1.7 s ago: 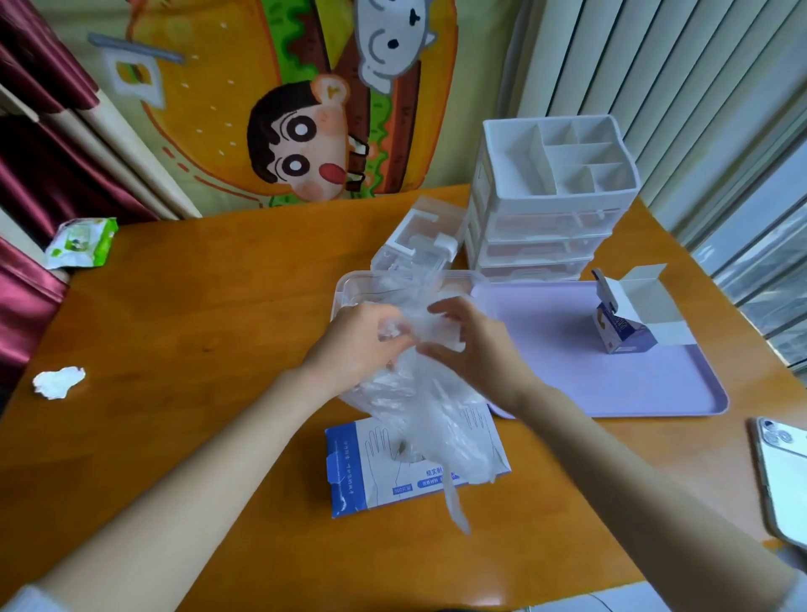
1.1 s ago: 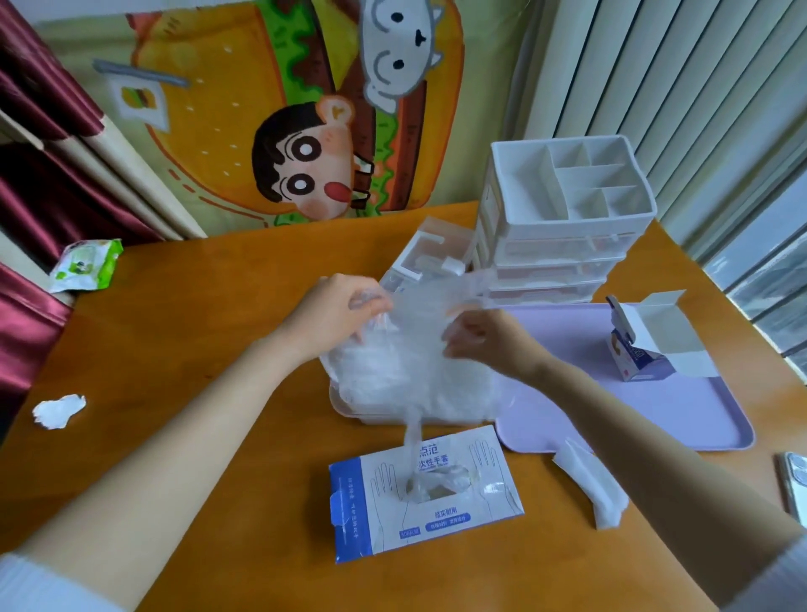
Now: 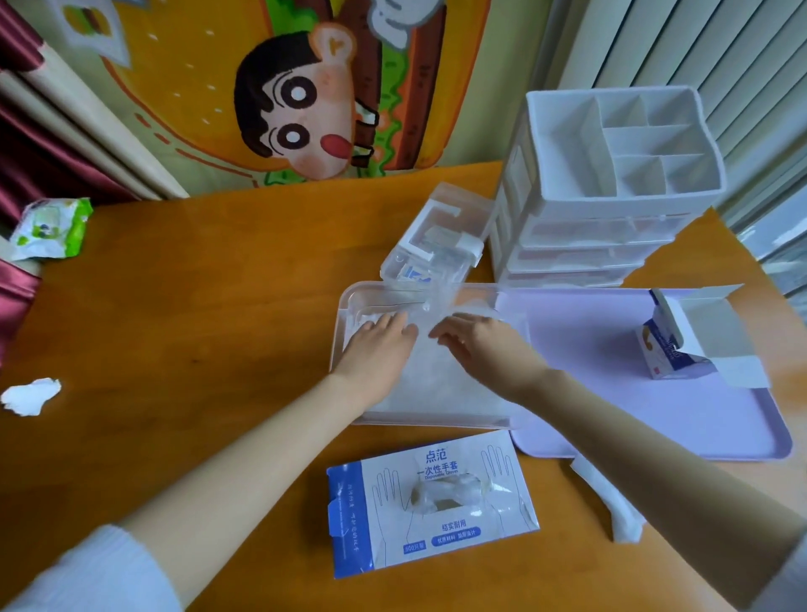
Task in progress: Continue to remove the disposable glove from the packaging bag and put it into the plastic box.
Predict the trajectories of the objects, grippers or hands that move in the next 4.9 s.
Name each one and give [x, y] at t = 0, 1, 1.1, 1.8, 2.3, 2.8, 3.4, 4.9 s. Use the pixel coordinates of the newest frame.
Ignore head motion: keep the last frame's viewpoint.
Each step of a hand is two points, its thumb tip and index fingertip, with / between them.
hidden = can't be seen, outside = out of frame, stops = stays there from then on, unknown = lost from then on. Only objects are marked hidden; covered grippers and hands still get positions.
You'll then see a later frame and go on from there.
clear disposable glove: hidden hidden hidden hidden [440, 491] [483, 431] [451, 442] [445, 414]
left hand: [390, 341]/[413, 323] [382, 386]/[410, 339] [385, 379]/[406, 341] [440, 497]/[447, 462] [438, 523]/[432, 452] [427, 524]/[426, 453] [443, 383]/[446, 389] [389, 360]/[395, 365]
right hand: [442, 336]/[427, 331] [459, 362]/[444, 325] [454, 367]/[451, 330] [451, 502]/[450, 484] [460, 476]/[465, 477] [540, 392]/[541, 410] [486, 388]/[502, 435] [503, 371]/[502, 389]

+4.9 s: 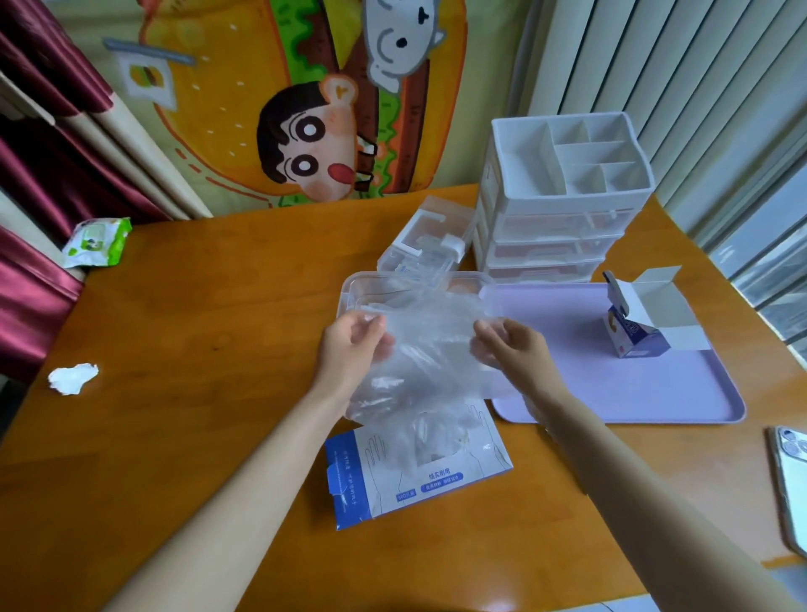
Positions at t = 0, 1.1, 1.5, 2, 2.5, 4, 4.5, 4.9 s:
clear disposable glove: [426, 360] [421, 317] [411, 332] [421, 330] [416, 339] [415, 337] [415, 337] hidden
clear disposable glove: hidden hidden hidden hidden hidden [435, 427] [460, 396] [443, 355]
left hand: [380, 316]/[385, 321] [373, 301]/[372, 283] [363, 326]/[383, 302] [392, 344]/[398, 324] [387, 377]/[398, 325] [415, 436]/[400, 447] [404, 437]/[405, 416] [438, 375]/[416, 345]
right hand: [472, 322]/[473, 340] [461, 297]/[468, 304] [432, 314]/[444, 315] [410, 324]/[394, 319] [440, 366]/[432, 316] [455, 405]/[452, 424] [501, 356]/[514, 395] [485, 340]/[478, 367]

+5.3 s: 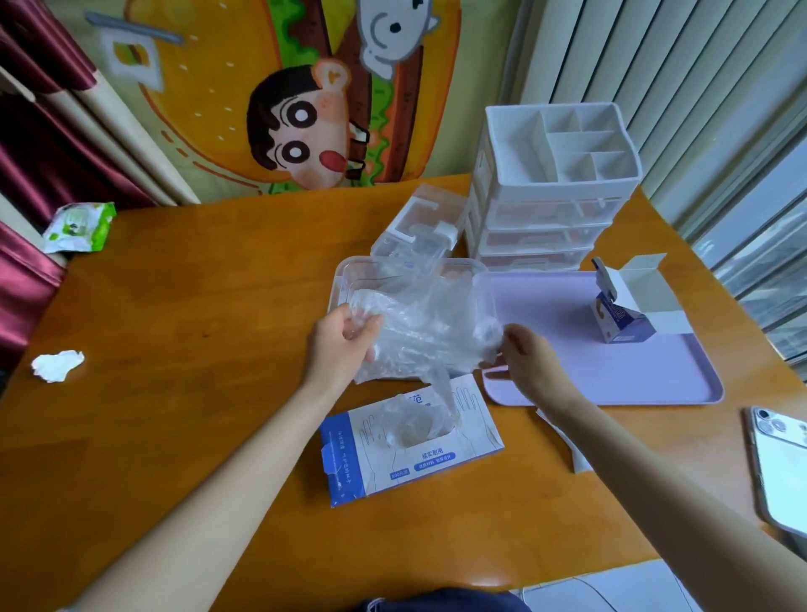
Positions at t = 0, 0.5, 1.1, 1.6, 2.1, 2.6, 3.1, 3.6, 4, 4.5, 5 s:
clear disposable glove: [422, 331] [413, 357] [408, 340] [410, 246] [406, 308] [408, 314] [411, 322] [413, 312] [413, 312] [413, 312] hidden
clear disposable glove: hidden hidden hidden hidden hidden hidden hidden hidden [421, 411] [453, 360] [436, 381]
left hand: [379, 313]/[377, 321] [403, 326]/[384, 328] [377, 296]/[385, 309] [369, 189]/[373, 196] [367, 328]/[374, 331] [387, 327]/[401, 306] [379, 360]/[398, 320] [403, 304]/[415, 282] [409, 389]/[421, 377] [414, 463]/[407, 395] [433, 371]/[429, 355]
right hand: [504, 337]/[489, 342] [433, 329]/[429, 333] [416, 362]/[435, 347] [467, 204]/[463, 207] [446, 330]/[420, 329] [407, 319]/[402, 308] [429, 349]/[421, 310] [420, 326]/[413, 327] [437, 398]/[432, 392] [487, 344]/[485, 350] [453, 351]/[469, 378]

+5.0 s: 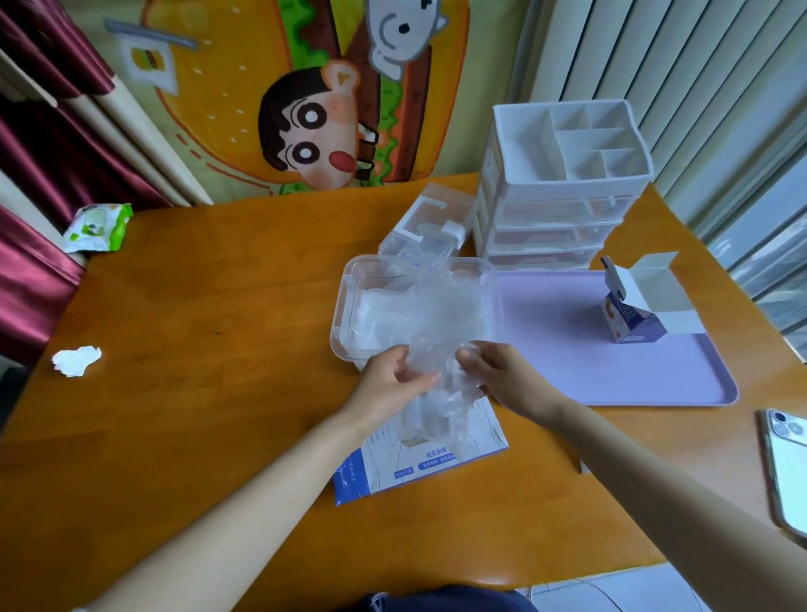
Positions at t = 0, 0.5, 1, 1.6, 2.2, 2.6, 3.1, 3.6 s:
clear disposable glove: [441, 379] [434, 354] [430, 354] [425, 331] [421, 357] [423, 293] [431, 219] [411, 311]
left hand: [438, 368]/[434, 353] [393, 327]/[395, 339] [404, 339]/[399, 338] [366, 302]/[368, 307] [403, 303]/[397, 308] [393, 237]/[386, 248] [379, 221]/[378, 227] [364, 320]/[387, 317]
right hand: [458, 349]/[473, 376] [485, 326]/[479, 332] [477, 343]/[475, 357] [514, 352]/[505, 326] [448, 317]/[447, 320] [465, 275]/[474, 281] [490, 229]/[484, 226] [448, 342]/[422, 326]

